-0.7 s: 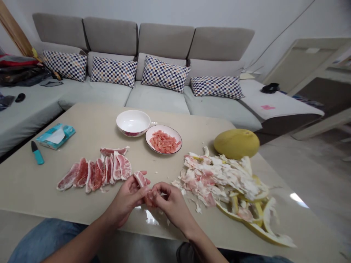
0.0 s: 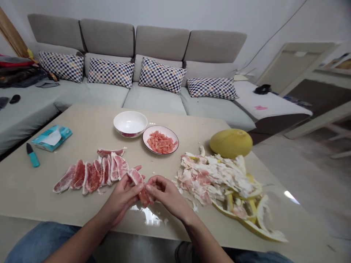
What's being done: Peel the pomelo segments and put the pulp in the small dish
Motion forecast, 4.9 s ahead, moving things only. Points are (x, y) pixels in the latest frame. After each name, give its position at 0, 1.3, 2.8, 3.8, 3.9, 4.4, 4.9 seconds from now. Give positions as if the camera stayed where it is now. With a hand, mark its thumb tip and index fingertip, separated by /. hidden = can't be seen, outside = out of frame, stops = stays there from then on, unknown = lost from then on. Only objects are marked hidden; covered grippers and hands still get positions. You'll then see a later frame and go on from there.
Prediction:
pink pomelo segment: (140, 186) (140, 190) (138, 186) (144, 192) (144, 193) (144, 195) (140, 192)
thin strip of pomelo membrane: hidden hidden hidden (161, 185) (162, 185) (166, 184) (170, 182)
left hand: (142, 182)/(136, 165) (143, 188)/(142, 169) (141, 188)/(135, 165) (147, 196)/(145, 188) (147, 197)/(147, 187) (148, 196)/(149, 186) (144, 186)/(142, 185)
right hand: (147, 187)/(148, 190) (163, 180)/(161, 181) (150, 190)/(145, 183) (169, 179)/(164, 181) (171, 178)/(165, 180) (154, 193)/(150, 186) (153, 199)/(153, 199)

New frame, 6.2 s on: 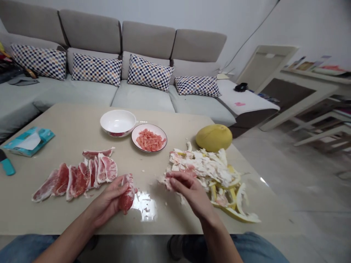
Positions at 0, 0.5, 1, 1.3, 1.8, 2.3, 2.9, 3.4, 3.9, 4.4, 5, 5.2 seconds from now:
pink pomelo segment: (127, 194) (129, 196) (128, 196) (134, 190) (130, 195) (130, 197) (131, 203) (131, 202) (130, 194) (124, 180) (130, 188) (132, 193)
small chunk of pomelo pulp: hidden hidden hidden hidden hidden hidden hidden (142, 203) (146, 189) (154, 141) hidden hidden
left hand: (130, 184)/(133, 177) (131, 184)/(127, 184) (128, 181)/(128, 184) (131, 187)/(132, 176) (140, 203)/(141, 195) (138, 204)/(141, 199) (139, 209)/(140, 205) (139, 209)/(141, 207) (138, 198)/(138, 195) (130, 182)/(132, 180) (137, 194)/(138, 189) (138, 198)/(140, 193)
right hand: (172, 178)/(167, 175) (188, 170)/(189, 169) (136, 204)/(124, 194) (138, 190)/(137, 189) (140, 195)/(137, 194) (137, 198)/(137, 199) (139, 204)/(138, 202) (144, 206)/(139, 201) (147, 183)/(143, 186) (156, 139)/(153, 137) (138, 193)/(137, 185) (142, 196)/(138, 191)

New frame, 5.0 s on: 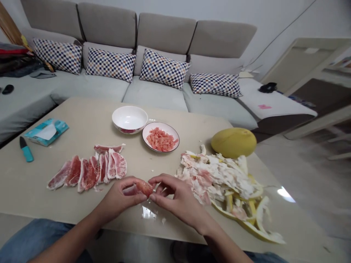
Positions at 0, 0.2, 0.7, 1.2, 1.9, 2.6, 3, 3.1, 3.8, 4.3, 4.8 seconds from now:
pink pomelo segment: (140, 188) (142, 194) (141, 198) (137, 198) (138, 197) (135, 207) stops
chunk of pomelo pulp: hidden hidden hidden (154, 200) (156, 189) (144, 184) (143, 187) (143, 187) (151, 187) (146, 186) (150, 184)
left hand: (148, 196)/(149, 190) (149, 200)/(151, 195) (146, 205)/(148, 200) (149, 211)/(148, 205) (142, 194)/(146, 189) (144, 188)/(143, 184) (147, 193)/(140, 186) (147, 194)/(141, 187) (141, 183)/(147, 185) (146, 186)/(143, 185) (148, 182)/(148, 180)
right hand: (150, 195)/(148, 186) (153, 198)/(150, 193) (156, 207)/(151, 201) (157, 207)/(152, 201) (159, 193)/(154, 184) (144, 194)/(144, 180) (143, 194)/(143, 188) (142, 195)/(144, 189) (155, 186)/(151, 186) (145, 188)/(143, 183) (152, 185)/(147, 184)

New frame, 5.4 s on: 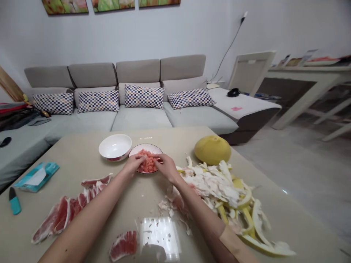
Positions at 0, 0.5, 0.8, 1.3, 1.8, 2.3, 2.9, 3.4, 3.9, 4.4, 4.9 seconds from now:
pink pomelo segment: (124, 245) (124, 245) (124, 245) (124, 245) (124, 245) (124, 245) (130, 241) (119, 234) (116, 233) (119, 231) (118, 230)
chunk of pomelo pulp: (156, 160) (145, 166) (143, 165) (144, 163) (149, 153) hidden hidden hidden hidden hidden hidden
left hand: (145, 154)/(146, 154) (143, 164)/(144, 159) (143, 165)/(141, 159) (145, 164)/(142, 161) (139, 151)/(139, 148) (134, 236)/(137, 207) (127, 257)/(135, 225) (120, 238)/(122, 223) (124, 245)/(112, 221) (121, 233)/(113, 219) (124, 233)/(118, 219)
right hand: (156, 162)/(152, 157) (145, 168)/(143, 163) (144, 166)/(142, 166) (143, 163)/(142, 162) (150, 154)/(146, 151) (157, 196)/(149, 196) (145, 233)/(140, 225) (127, 238)/(125, 237) (121, 238)/(123, 240) (123, 230)/(126, 235) (124, 230)/(125, 235)

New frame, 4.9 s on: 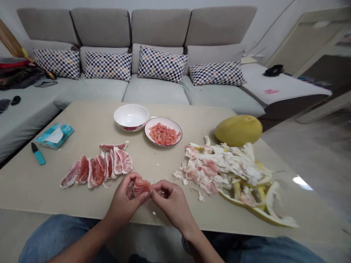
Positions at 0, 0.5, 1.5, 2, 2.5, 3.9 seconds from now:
pink pomelo segment: (141, 188) (143, 191) (143, 196) (142, 190) (144, 195) (143, 188)
left hand: (149, 191)/(142, 180) (146, 192)/(145, 179) (148, 194)/(150, 185) (148, 189)/(148, 176) (147, 191)/(150, 181) (144, 188)/(148, 179)
right hand: (149, 189)/(148, 193) (152, 192)/(153, 193) (163, 189)/(165, 194) (151, 185)/(150, 186) (156, 187)/(156, 193) (168, 183)/(163, 182)

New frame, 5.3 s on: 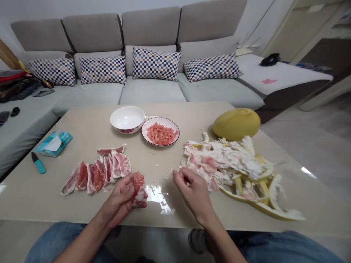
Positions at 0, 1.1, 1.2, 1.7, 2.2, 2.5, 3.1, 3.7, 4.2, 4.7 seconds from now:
pink pomelo segment: (138, 189) (137, 186) (137, 187) (138, 188) (148, 193) stops
left hand: (136, 188)/(140, 175) (142, 189)/(140, 178) (142, 190)/(140, 178) (144, 191)/(142, 180) (143, 198)/(148, 197) (143, 199)/(147, 196) (143, 198)/(150, 195) (142, 200)/(150, 198) (142, 199)/(149, 199) (142, 198)/(147, 196)
right hand: (177, 173)/(179, 184) (152, 192)/(150, 190) (152, 191)/(148, 190) (167, 181)/(165, 188) (153, 199)/(150, 183) (157, 199)/(154, 184) (167, 191)/(162, 186) (162, 195)/(155, 190) (161, 196)/(155, 186) (159, 200)/(155, 189)

